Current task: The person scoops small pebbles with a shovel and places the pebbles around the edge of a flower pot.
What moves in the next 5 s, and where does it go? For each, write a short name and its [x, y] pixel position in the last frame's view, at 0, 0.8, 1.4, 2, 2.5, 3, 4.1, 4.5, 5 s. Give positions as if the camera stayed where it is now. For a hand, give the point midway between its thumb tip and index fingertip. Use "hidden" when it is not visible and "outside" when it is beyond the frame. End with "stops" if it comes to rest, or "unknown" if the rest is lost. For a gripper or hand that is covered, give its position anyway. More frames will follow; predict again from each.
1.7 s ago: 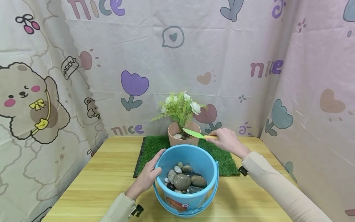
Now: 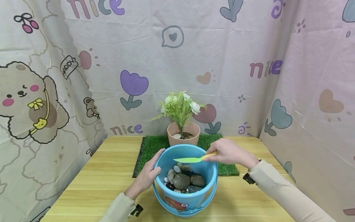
green toy shovel with yellow handle: [195, 160] [197, 169] [194, 169] [193, 168] [191, 164] [191, 162] [191, 158] [193, 158] [197, 155]
small round tan pebble: [186, 168] [186, 168] [186, 166] [185, 165] [180, 160] [176, 160] [175, 156] [177, 155] [186, 151]
right hand: [202, 161] [206, 165] [200, 166] [200, 169] [200, 167] [199, 166] [199, 162] [201, 161] [206, 159]

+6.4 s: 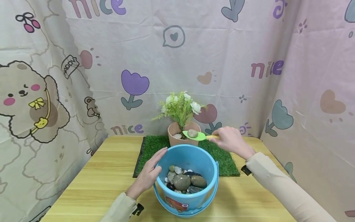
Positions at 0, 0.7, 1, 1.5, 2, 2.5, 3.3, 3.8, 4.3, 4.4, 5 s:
green toy shovel with yellow handle: [202, 137] [201, 131] [200, 130] [199, 129] [200, 129] [200, 130] [198, 136] [198, 140] [197, 145] [197, 146] [199, 156]
right hand: [208, 141] [206, 135] [204, 134] [203, 133] [205, 133] [205, 136] [203, 139] [203, 143] [204, 148] [205, 149] [205, 157]

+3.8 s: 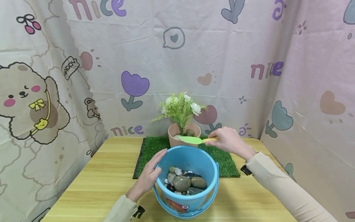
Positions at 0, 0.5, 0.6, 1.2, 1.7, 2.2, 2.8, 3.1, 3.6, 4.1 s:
green toy shovel with yellow handle: [198, 141] [197, 146] [197, 147] [199, 157] [200, 163] [201, 167] [204, 177] [203, 181] stops
right hand: [204, 144] [204, 149] [205, 150] [205, 158] [209, 164] [211, 166] [210, 168] [209, 175] [205, 177] [203, 178]

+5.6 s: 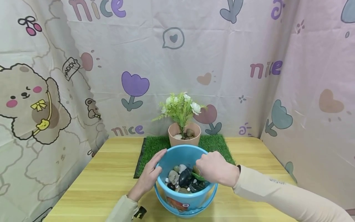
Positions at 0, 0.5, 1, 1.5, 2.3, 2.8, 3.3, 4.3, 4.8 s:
green toy shovel with yellow handle: [199, 177] [197, 169] [198, 165] [197, 161] [195, 158] [196, 156] [196, 155] [197, 143] [197, 139]
oval brown pebble: [196, 171] [192, 164] [188, 159] [186, 158] [180, 153] [181, 150] [183, 151] [186, 138] [187, 134]
right hand: [200, 171] [202, 170] [207, 170] [206, 166] [202, 162] [203, 161] [203, 159] [204, 148] [203, 145]

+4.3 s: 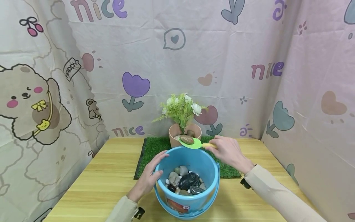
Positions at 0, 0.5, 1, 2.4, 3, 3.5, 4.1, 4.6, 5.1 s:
green toy shovel with yellow handle: [198, 144] [198, 140] [198, 138] [201, 137] [199, 145] [198, 152] [193, 166] [191, 172] [192, 182]
right hand: [205, 150] [203, 147] [203, 143] [205, 143] [206, 152] [205, 159] [201, 170] [200, 175] [202, 182]

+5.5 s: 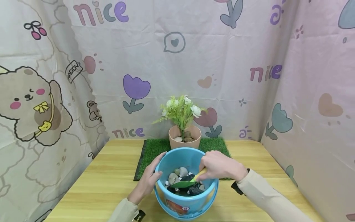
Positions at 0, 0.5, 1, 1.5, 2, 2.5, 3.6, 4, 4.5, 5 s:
green toy shovel with yellow handle: [189, 183] [187, 184] [184, 184] [184, 182] [183, 179] [183, 178] [188, 173] [188, 170] [188, 168] [190, 163]
light gray pebble: [173, 178] [173, 178] [175, 176] [176, 176] [176, 174] [177, 173] [179, 170] [177, 168] [175, 165] [177, 160]
right hand: [200, 180] [198, 183] [194, 184] [193, 182] [191, 182] [191, 181] [195, 176] [193, 173] [194, 169] [198, 165]

